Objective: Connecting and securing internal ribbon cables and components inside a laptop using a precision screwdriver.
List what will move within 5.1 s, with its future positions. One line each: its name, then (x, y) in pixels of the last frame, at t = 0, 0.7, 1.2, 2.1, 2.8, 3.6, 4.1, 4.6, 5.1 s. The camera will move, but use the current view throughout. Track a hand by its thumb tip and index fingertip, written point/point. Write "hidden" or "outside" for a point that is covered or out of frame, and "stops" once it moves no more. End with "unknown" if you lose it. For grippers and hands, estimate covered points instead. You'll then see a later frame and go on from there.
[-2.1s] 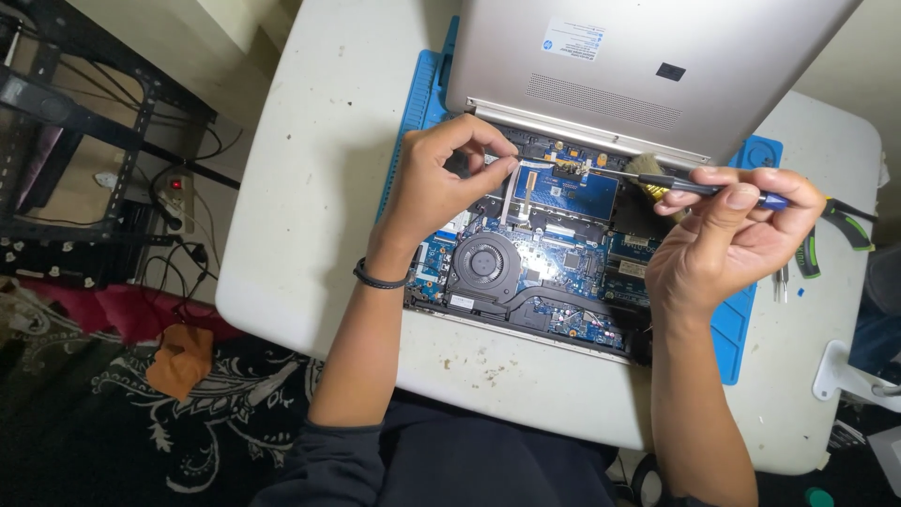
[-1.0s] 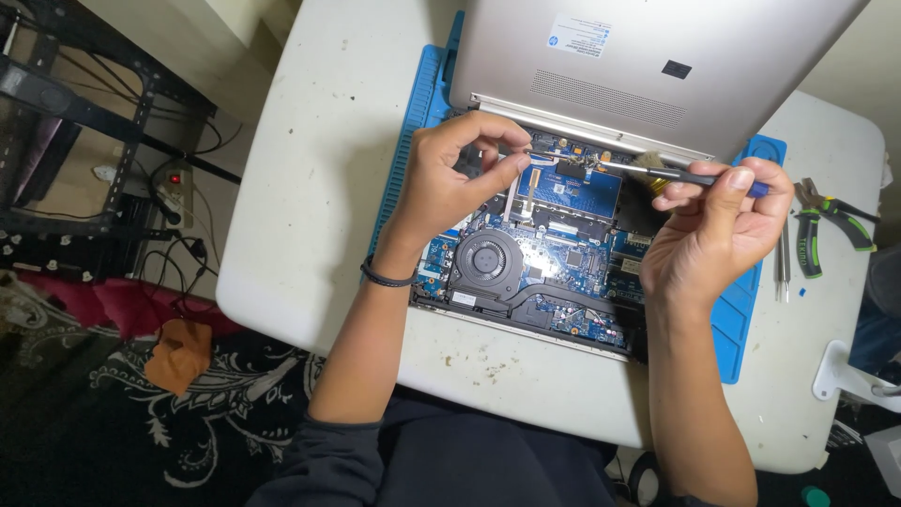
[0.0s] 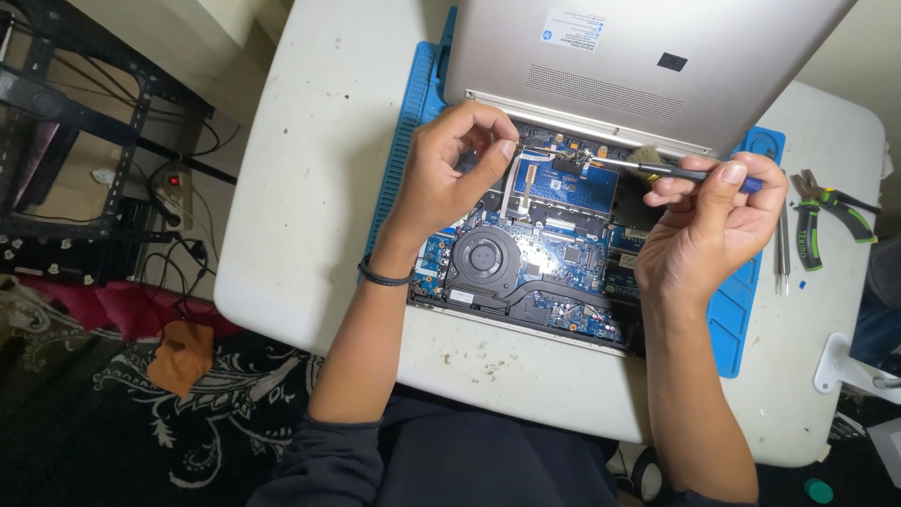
black precision screwdriver with blue cap: (662, 170) (652, 175) (599, 187) (618, 190) (628, 185) (667, 186) (674, 189) (674, 187) (657, 192)
left hand: (510, 144)/(512, 145) (540, 163)/(552, 161) (452, 121)/(476, 115) (483, 173)/(500, 160) (496, 170)/(496, 173) (516, 154)/(519, 154) (518, 156)/(521, 160) (490, 152)/(495, 151) (511, 191)/(518, 180)
right hand: (736, 164)/(738, 167) (717, 168)/(725, 167) (644, 185)/(659, 184) (677, 179)/(690, 183) (690, 177)/(700, 182) (749, 188)/(760, 189) (752, 191)/(767, 193) (753, 180)/(763, 185) (723, 174)/(737, 181)

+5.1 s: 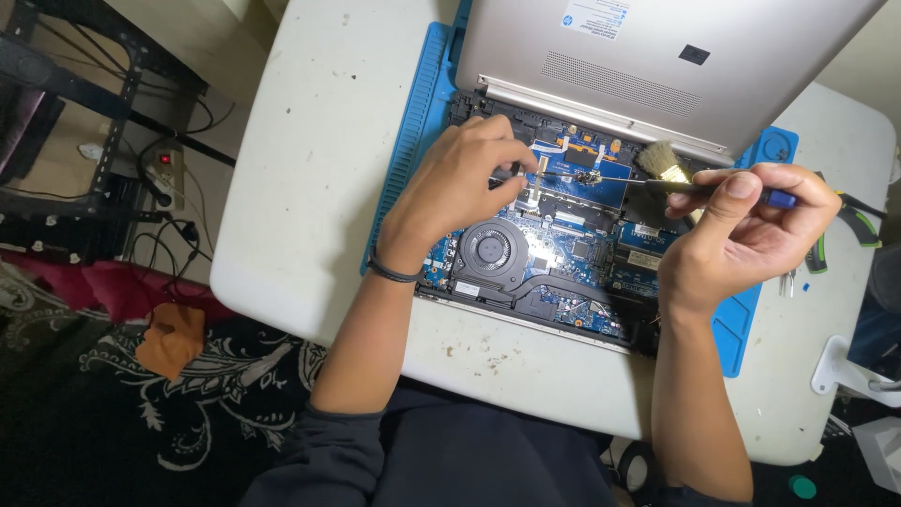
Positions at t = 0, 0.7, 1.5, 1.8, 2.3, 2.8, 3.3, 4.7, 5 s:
black precision screwdriver with blue cap: (681, 187) (708, 165) (689, 179) (688, 181) (688, 183) (709, 184) (661, 185) (688, 195) (679, 193)
left hand: (524, 182)/(532, 171) (542, 180)/(533, 179) (574, 191)/(589, 170) (581, 191)/(590, 178) (582, 195)/(588, 183) (550, 160)/(569, 138) (524, 169)/(542, 170) (527, 181)/(533, 135) (495, 160)/(509, 160)
right hand: (753, 171)/(765, 179) (792, 161)/(804, 150) (767, 170)/(776, 162) (766, 169)/(770, 165) (765, 175)/(769, 170) (792, 168)/(801, 173) (727, 174)/(738, 178) (764, 185)/(780, 190) (754, 182)/(766, 187)

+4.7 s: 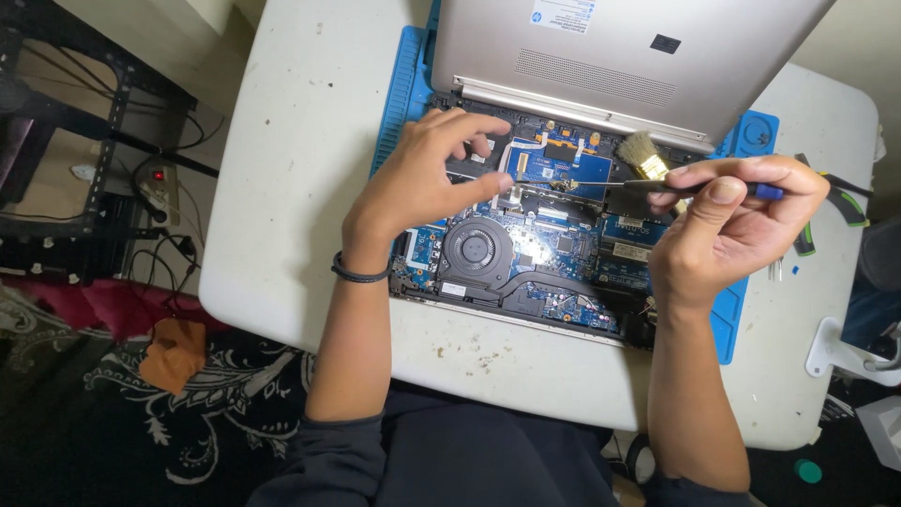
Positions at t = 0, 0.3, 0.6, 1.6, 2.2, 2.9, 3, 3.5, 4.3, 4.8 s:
black precision screwdriver with blue cap: (659, 186) (650, 184) (664, 186) (707, 179) (716, 176) (713, 175) (711, 177) (669, 179) (604, 179) (558, 156)
left hand: (503, 180)/(508, 133) (471, 160)/(485, 159) (483, 165)/(496, 165) (510, 169)/(538, 185) (536, 179)/(540, 194) (532, 177)/(545, 182) (515, 169)/(539, 183) (478, 175)/(482, 186) (429, 233)/(425, 240) (428, 233)/(424, 244)
right hand: (731, 172)/(749, 176) (721, 170)/(735, 174) (737, 167)/(750, 173) (810, 156)/(806, 157) (823, 149)/(819, 152) (818, 149)/(811, 152) (817, 148)/(812, 154) (754, 144)/(753, 145) (668, 132)/(669, 136) (613, 96)/(617, 100)

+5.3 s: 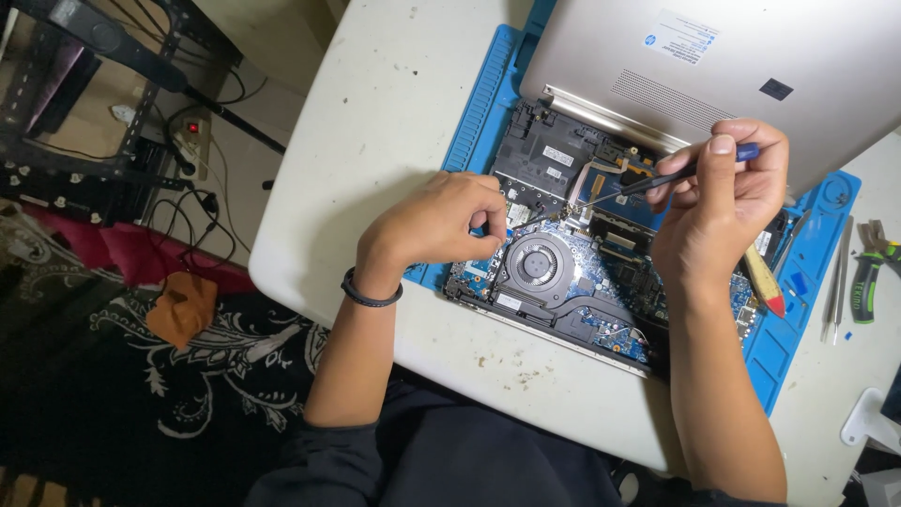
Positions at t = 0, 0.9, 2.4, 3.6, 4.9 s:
black precision screwdriver with blue cap: (648, 184) (619, 225) (553, 232) (547, 228) (549, 220)
right hand: (729, 132)/(723, 136) (680, 200)/(693, 199) (523, 245)/(535, 216) (560, 225)/(528, 194) (524, 223)/(538, 205)

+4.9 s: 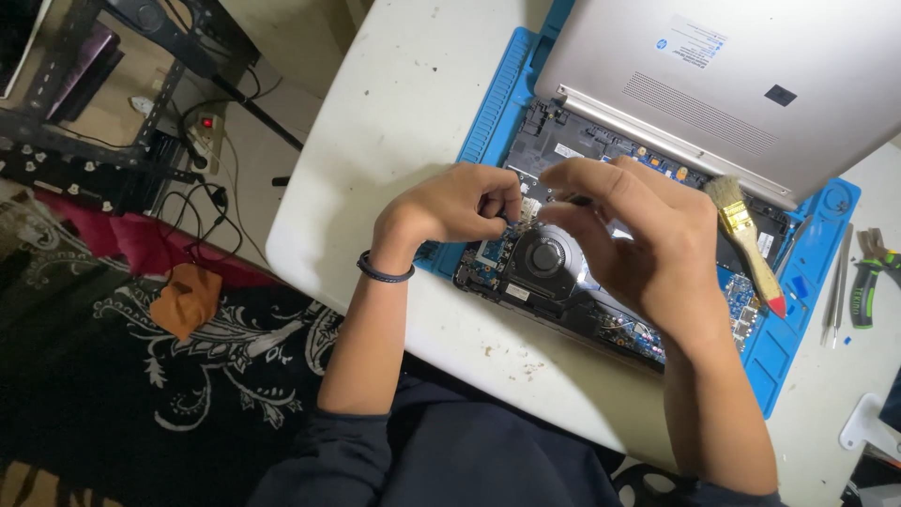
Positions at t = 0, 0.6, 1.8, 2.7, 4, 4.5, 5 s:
black precision screwdriver with blue cap: (566, 200) (587, 200) (608, 173) stops
left hand: (493, 223)/(508, 223) (494, 224)/(509, 225) (469, 265)/(478, 236) (462, 266)/(474, 242) (474, 225)/(485, 221) (471, 223)/(486, 222) (454, 244)/(457, 233)
right hand: (540, 204)/(555, 186) (569, 204)/(560, 169) (481, 274)/(506, 237) (479, 279)/(508, 244) (478, 298)/(489, 275) (480, 296)/(489, 278) (471, 279)/(483, 217)

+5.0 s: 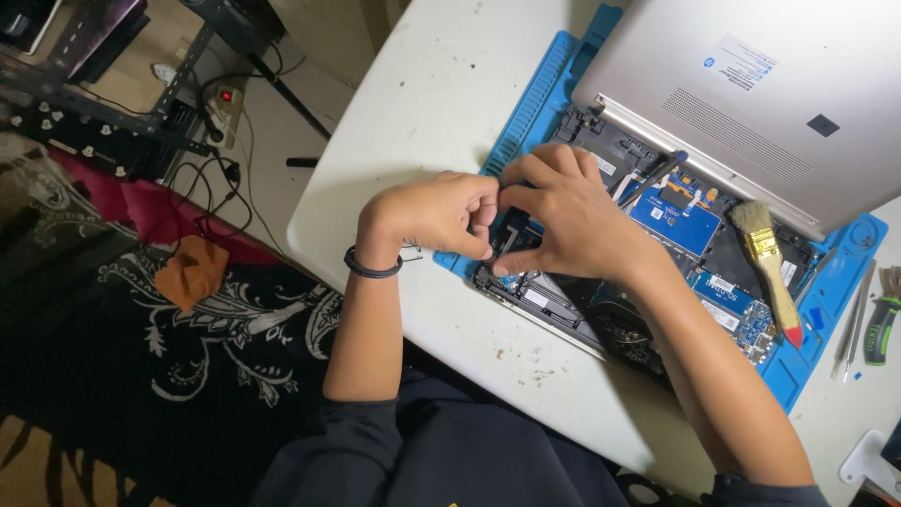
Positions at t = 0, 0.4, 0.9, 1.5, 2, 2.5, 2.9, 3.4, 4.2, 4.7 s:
black precision screwdriver with blue cap: (645, 187) (645, 187) (645, 187) (576, 233) (595, 206) (607, 233) (608, 233) (671, 217) (710, 212) (719, 216)
left hand: (477, 243)/(480, 232) (481, 270)/(485, 233) (484, 265)/(490, 231) (488, 253)/(484, 235) (572, 205)/(575, 193) (572, 254)/(581, 231) (561, 241)/(584, 231) (557, 242)/(598, 212) (634, 206)/(643, 197) (637, 203)/(647, 191)
right hand: (491, 280)/(507, 218) (494, 285)/(509, 222) (493, 277)/(514, 220) (572, 249)/(568, 225) (631, 224)/(601, 226) (620, 227)/(615, 231) (623, 231)/(620, 229) (682, 220)/(675, 215) (701, 214)/(713, 216) (738, 216)/(729, 223)

